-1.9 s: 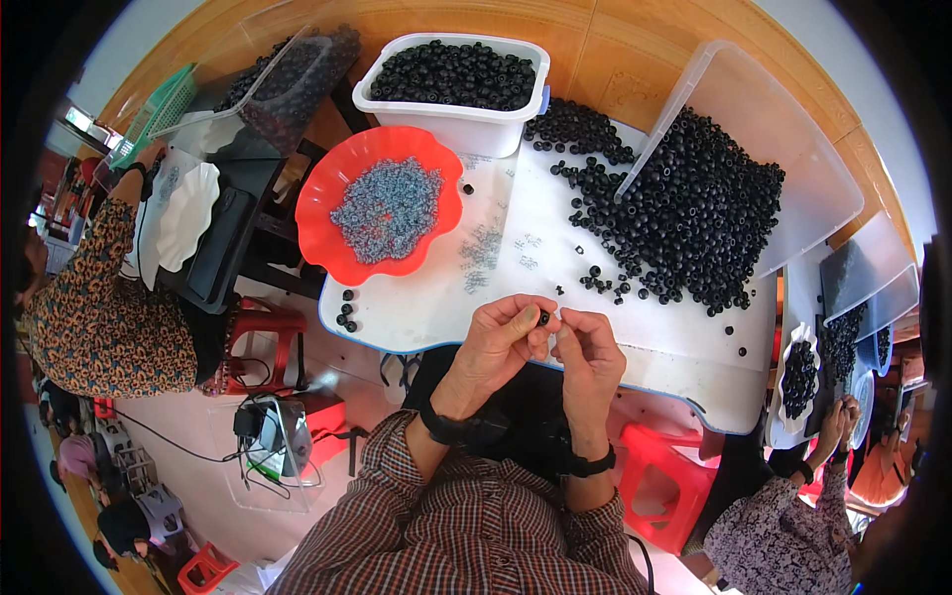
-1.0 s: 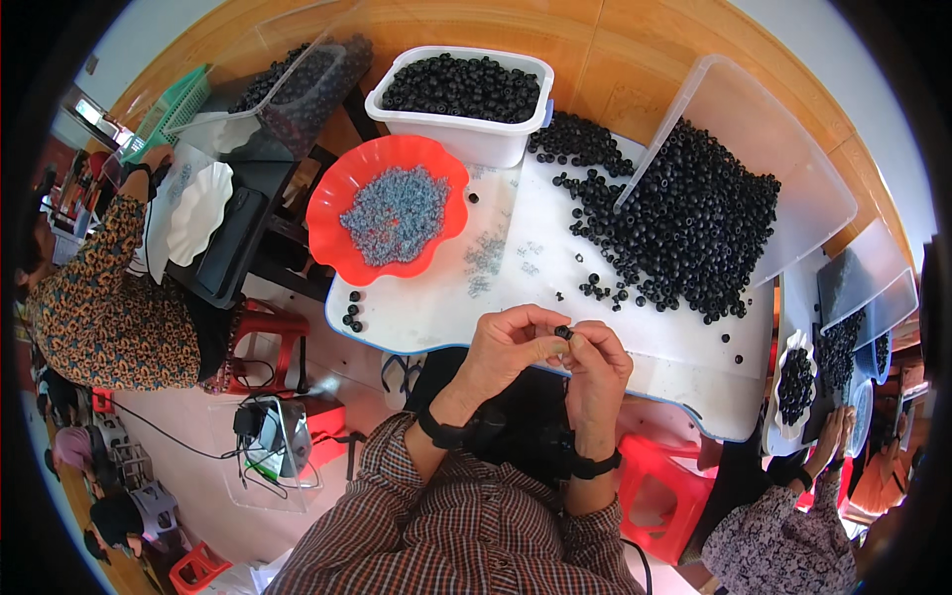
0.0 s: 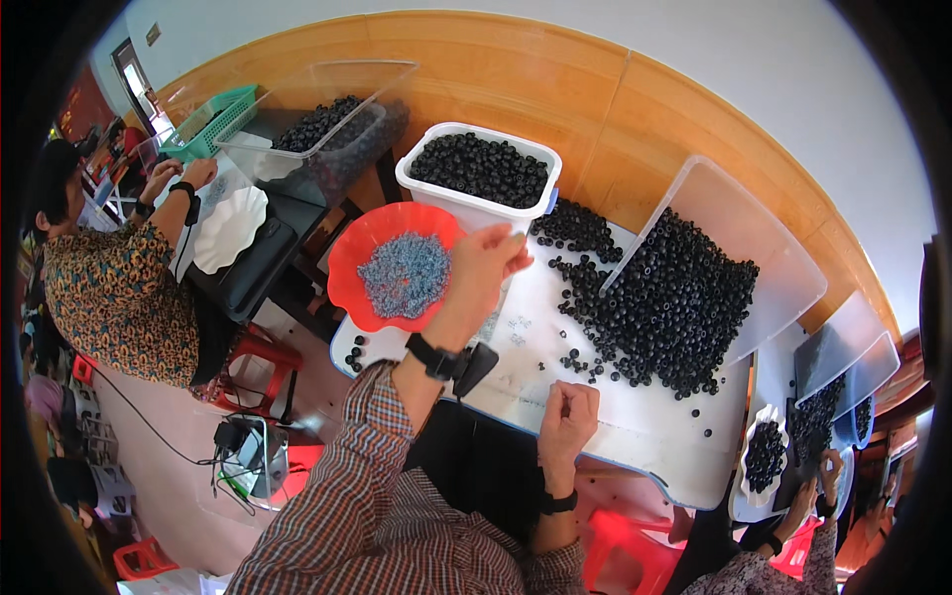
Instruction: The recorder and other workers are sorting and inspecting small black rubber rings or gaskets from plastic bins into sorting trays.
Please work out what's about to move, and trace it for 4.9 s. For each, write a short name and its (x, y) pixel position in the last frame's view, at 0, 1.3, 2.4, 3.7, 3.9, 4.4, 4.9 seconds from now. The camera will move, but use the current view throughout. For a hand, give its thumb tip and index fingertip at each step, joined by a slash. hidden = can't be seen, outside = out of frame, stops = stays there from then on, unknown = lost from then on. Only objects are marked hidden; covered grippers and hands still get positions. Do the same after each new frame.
black round ring cap: hidden hidden hidden (575, 360) (567, 362) (546, 382) (541, 386)
left hand: (517, 232)/(511, 224) (527, 325)/(524, 318) (566, 379)/(570, 373) (570, 356)/(575, 349) (561, 357)/(572, 352) (537, 379)/(549, 372) (531, 382)/(544, 377)
right hand: (557, 388)/(561, 386) (565, 392)/(567, 382) (567, 393)/(570, 388) (575, 396)/(576, 389) (574, 395)/(576, 389) (568, 398)/(571, 393) (551, 397)/(552, 391)

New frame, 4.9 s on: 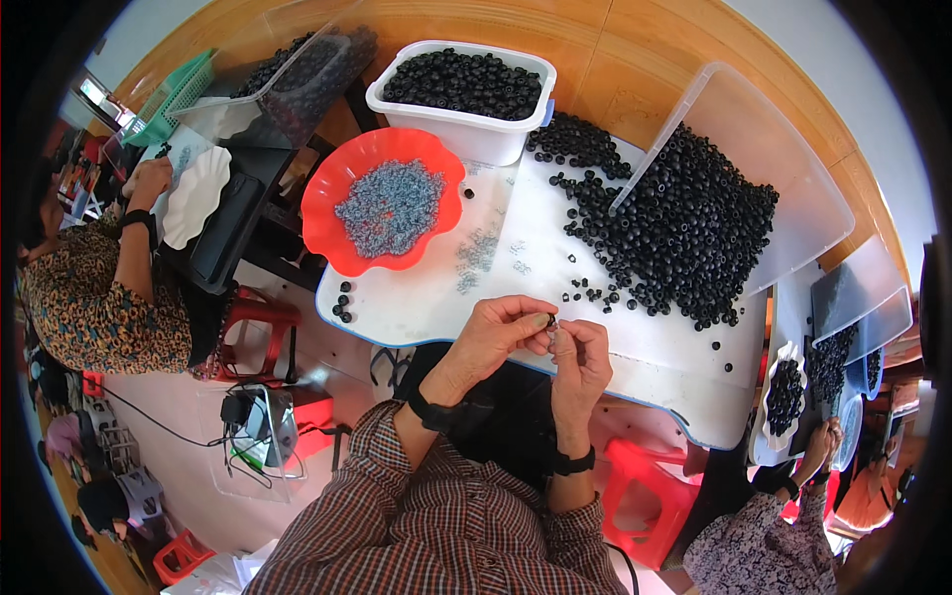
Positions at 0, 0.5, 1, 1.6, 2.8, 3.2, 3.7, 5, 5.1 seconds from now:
black round ring cap: (550, 320) (549, 325) (525, 314) (518, 307) (534, 312) (529, 309) (531, 309) (540, 316) (537, 316)
left hand: (539, 316)/(552, 309) (538, 323)/(551, 317) (513, 310)/(531, 305) (504, 302)/(522, 297) (523, 310)/(540, 302) (518, 306)/(536, 300) (519, 307)/(536, 298) (529, 312)/(541, 305) (527, 311)/(539, 304)
right hand: (562, 333)/(563, 326) (553, 334)/(557, 332) (559, 330)/(558, 327) (583, 324)/(586, 319) (550, 317)/(550, 309) (550, 317)/(550, 307) (544, 318)/(543, 308) stops

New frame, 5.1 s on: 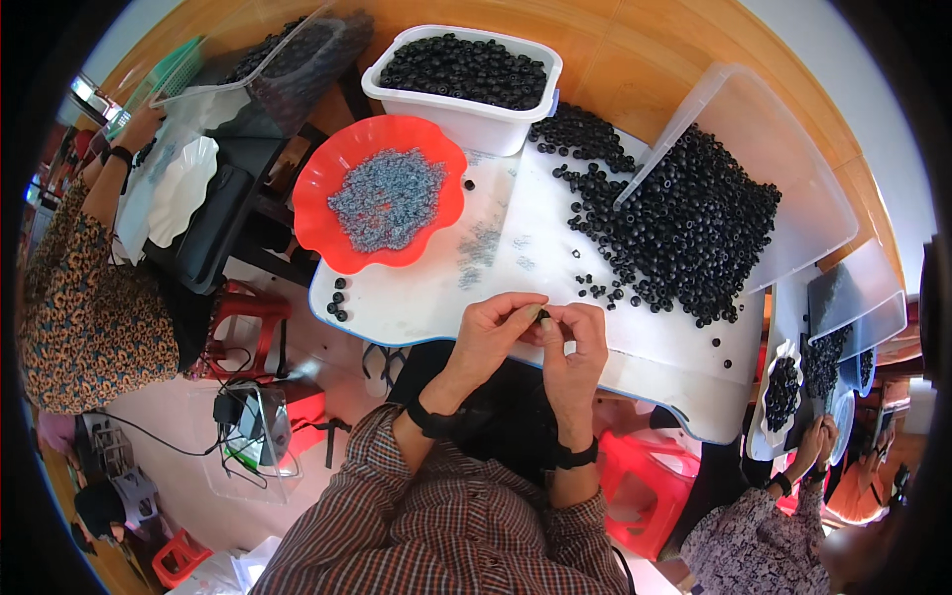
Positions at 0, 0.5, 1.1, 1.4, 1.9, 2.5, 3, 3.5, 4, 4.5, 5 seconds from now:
black round ring cap: (543, 314) (533, 311) (522, 309) (516, 302) hidden hidden hidden hidden hidden hidden hidden
left hand: (533, 308)/(545, 301) (535, 310)/(545, 301) (512, 299)/(531, 294) (504, 290)/(522, 295) (509, 85)/(531, 105) (498, 255)/(502, 250) (524, 278)/(524, 271) (534, 280)/(532, 264) (532, 267)/(531, 258) (578, 294)/(578, 311) (599, 310)/(589, 327)
right hand: (550, 322)/(553, 312) (546, 326)/(551, 313) (551, 325)/(553, 312) (553, 323)/(553, 312) (560, 327)/(562, 316) (580, 326)/(581, 317) (571, 329)/(572, 320) (568, 328)/(569, 321) (566, 328)/(568, 319) (584, 326)/(588, 314) (613, 324)/(618, 320)

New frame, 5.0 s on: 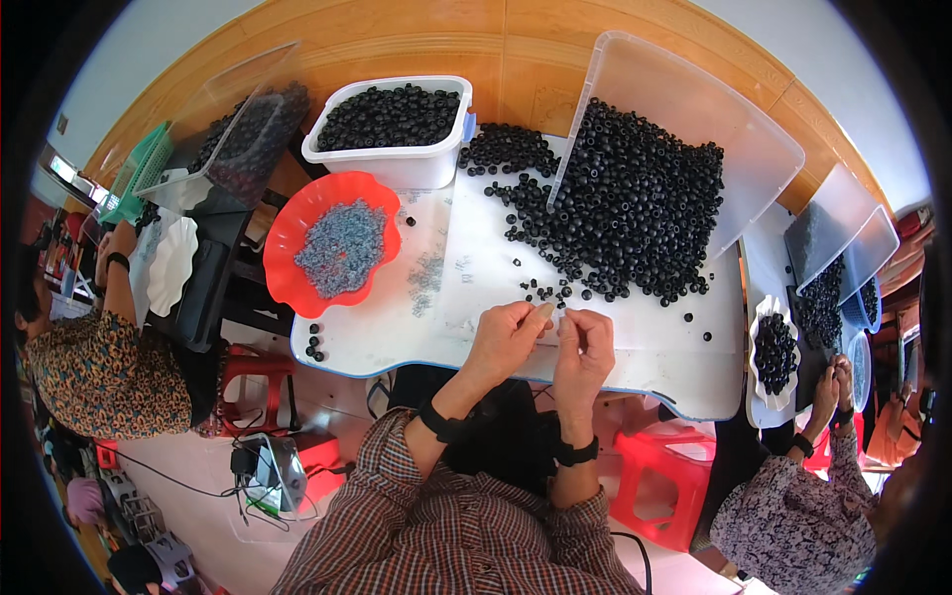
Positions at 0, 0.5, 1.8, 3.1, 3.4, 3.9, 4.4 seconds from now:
black round ring cap: hidden hidden (545, 312) (512, 318) (514, 321) (506, 322) (497, 323)
left hand: (549, 310)/(545, 329) (550, 321)/(550, 312) (544, 320)/(545, 303) (498, 308)/(515, 309) (502, 315)/(515, 312) (500, 332)/(511, 332) (486, 311)/(501, 315)
right hand: (565, 321)/(569, 316) (578, 302)/(578, 295) (573, 315)/(574, 307) (521, 329)/(525, 320) (519, 331)/(525, 322) (508, 345)/(513, 341) (568, 313)/(569, 309)

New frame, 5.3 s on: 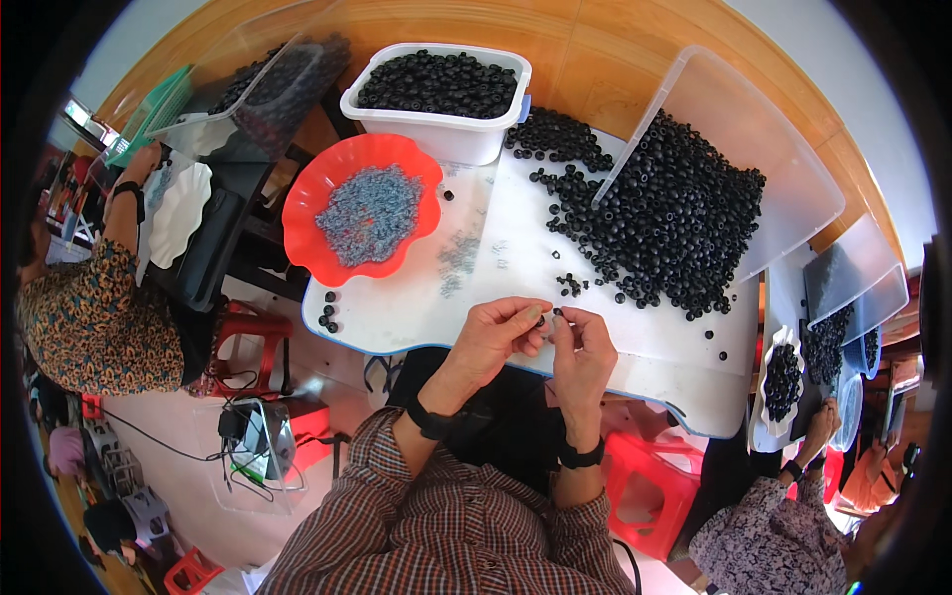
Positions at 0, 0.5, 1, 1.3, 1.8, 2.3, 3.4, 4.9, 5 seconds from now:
left hand: (533, 309)/(547, 307) (534, 310)/(547, 310) (525, 301)/(543, 305) (525, 302)/(542, 304) (529, 307)/(542, 307) (528, 310)/(542, 303) (534, 317)/(539, 315) (511, 301)/(534, 306) (513, 301)/(535, 307)
right hand: (560, 322)/(566, 316) (556, 318)/(564, 307) (551, 324)/(556, 312) (546, 325)/(552, 314) (544, 326)/(550, 316) (546, 325)/(553, 319) (540, 331)/(547, 325) (553, 327)/(555, 314) (553, 326)/(555, 310)

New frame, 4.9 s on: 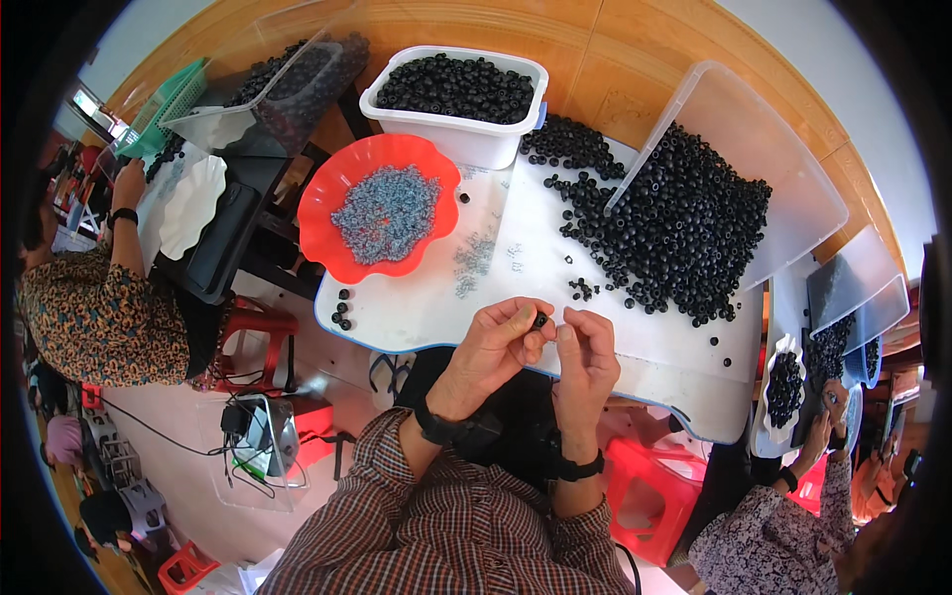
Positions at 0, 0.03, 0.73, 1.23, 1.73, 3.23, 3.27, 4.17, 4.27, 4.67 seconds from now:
left hand: (526, 303)/(547, 309) (527, 303)/(548, 309) (531, 308)/(547, 309) (554, 339)/(560, 316) (530, 219)/(543, 225) (521, 277)/(521, 263) (521, 277)/(522, 263) (606, 318)/(601, 320) (613, 315)/(613, 310) (621, 313)/(624, 306)
right hand: (566, 330)/(568, 317) (566, 328)/(567, 313) (565, 329)/(558, 313) (568, 331)/(563, 327) (576, 326)/(577, 329) (571, 324)/(573, 326) (571, 324)/(573, 326) (613, 334)/(617, 324) (630, 337)/(633, 324) (637, 337)/(638, 326)

